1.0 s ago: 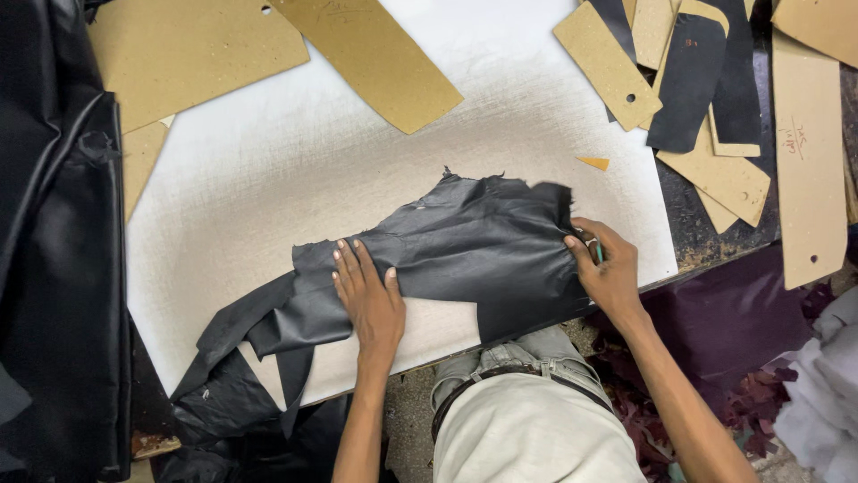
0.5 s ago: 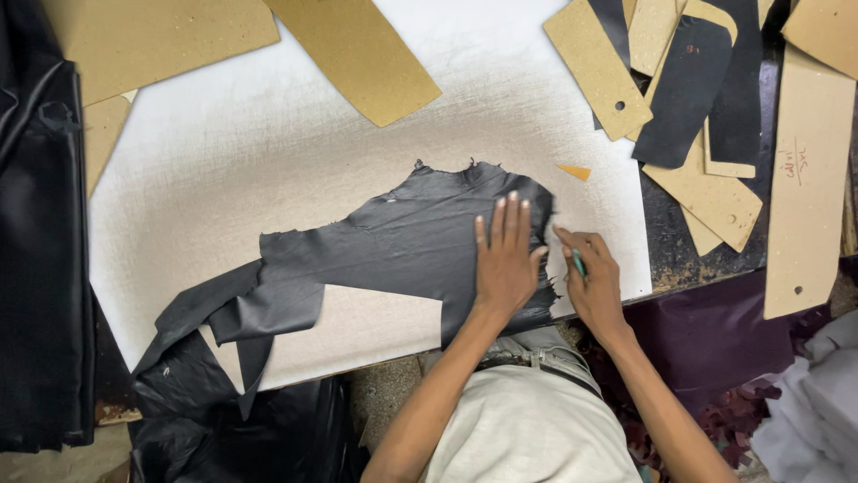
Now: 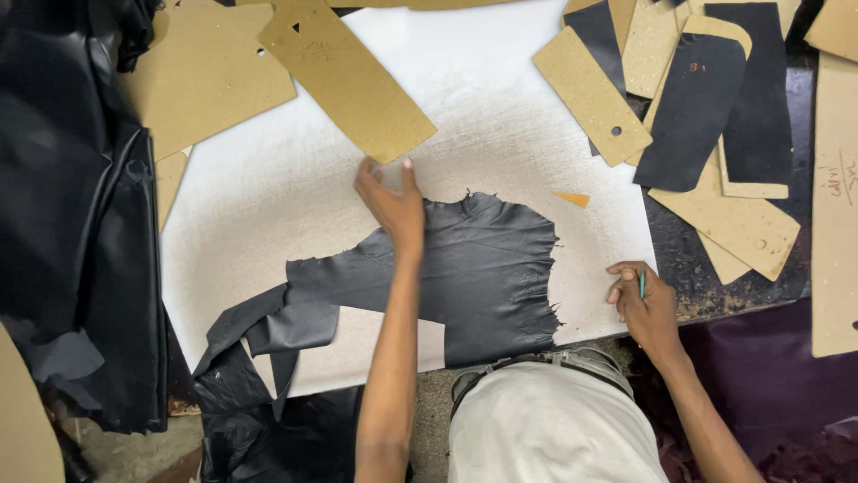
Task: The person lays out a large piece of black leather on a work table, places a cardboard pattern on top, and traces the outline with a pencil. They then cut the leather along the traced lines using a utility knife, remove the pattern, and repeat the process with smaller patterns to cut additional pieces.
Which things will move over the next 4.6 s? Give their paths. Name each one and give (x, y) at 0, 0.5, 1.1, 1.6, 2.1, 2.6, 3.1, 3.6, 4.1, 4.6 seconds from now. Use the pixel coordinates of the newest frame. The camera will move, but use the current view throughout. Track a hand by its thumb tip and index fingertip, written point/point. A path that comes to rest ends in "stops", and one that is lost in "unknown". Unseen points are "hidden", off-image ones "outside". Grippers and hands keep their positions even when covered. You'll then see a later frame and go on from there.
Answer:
yellow cardboard pattern with triangular hole: (349, 78) (334, 79) (511, 346) (733, 227) (662, 205) (470, 264) (457, 266) (416, 288) (447, 267) (447, 266)
teal utility knife: (642, 283) (636, 287) (632, 341) (820, 383) (752, 343) (570, 248) (564, 247) (471, 366) (571, 271) (562, 285)
left hand: (412, 163)/(376, 159) (364, 130)/(347, 129) (453, 383)/(458, 370) (537, 321)/(539, 274) (516, 316)/(518, 278) (400, 313)/(377, 284) (398, 316)/(383, 291) (388, 317)/(377, 293) stops
right hand: (621, 270)/(607, 274) (622, 270)/(603, 276) (606, 323)/(598, 316) (837, 338)/(810, 348) (750, 306)/(747, 294) (542, 251)/(544, 239) (540, 250)/(545, 245) (490, 355)/(493, 320) (554, 273)/(556, 262) (545, 285)/(548, 265)

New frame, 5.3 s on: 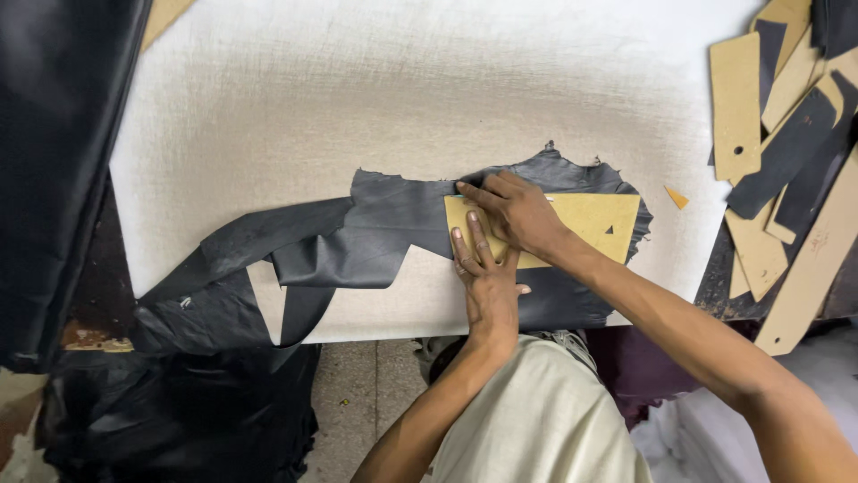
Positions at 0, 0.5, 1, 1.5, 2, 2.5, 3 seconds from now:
teal utility knife: (475, 188) (519, 186) (642, 222) (616, 249) (630, 258) (576, 307) (447, 217)
left hand: (526, 286)/(516, 224) (527, 272)/(525, 217) (556, 256)/(548, 206) (575, 263)/(602, 218) (587, 261)/(606, 213) (500, 235)/(475, 205) (516, 216)/(500, 198)
right hand: (487, 215)/(463, 183) (533, 227)/(514, 190) (641, 226)/(643, 206) (614, 258)/(617, 242) (638, 274)/(630, 256) (589, 317)/(574, 301) (448, 224)/(447, 200)

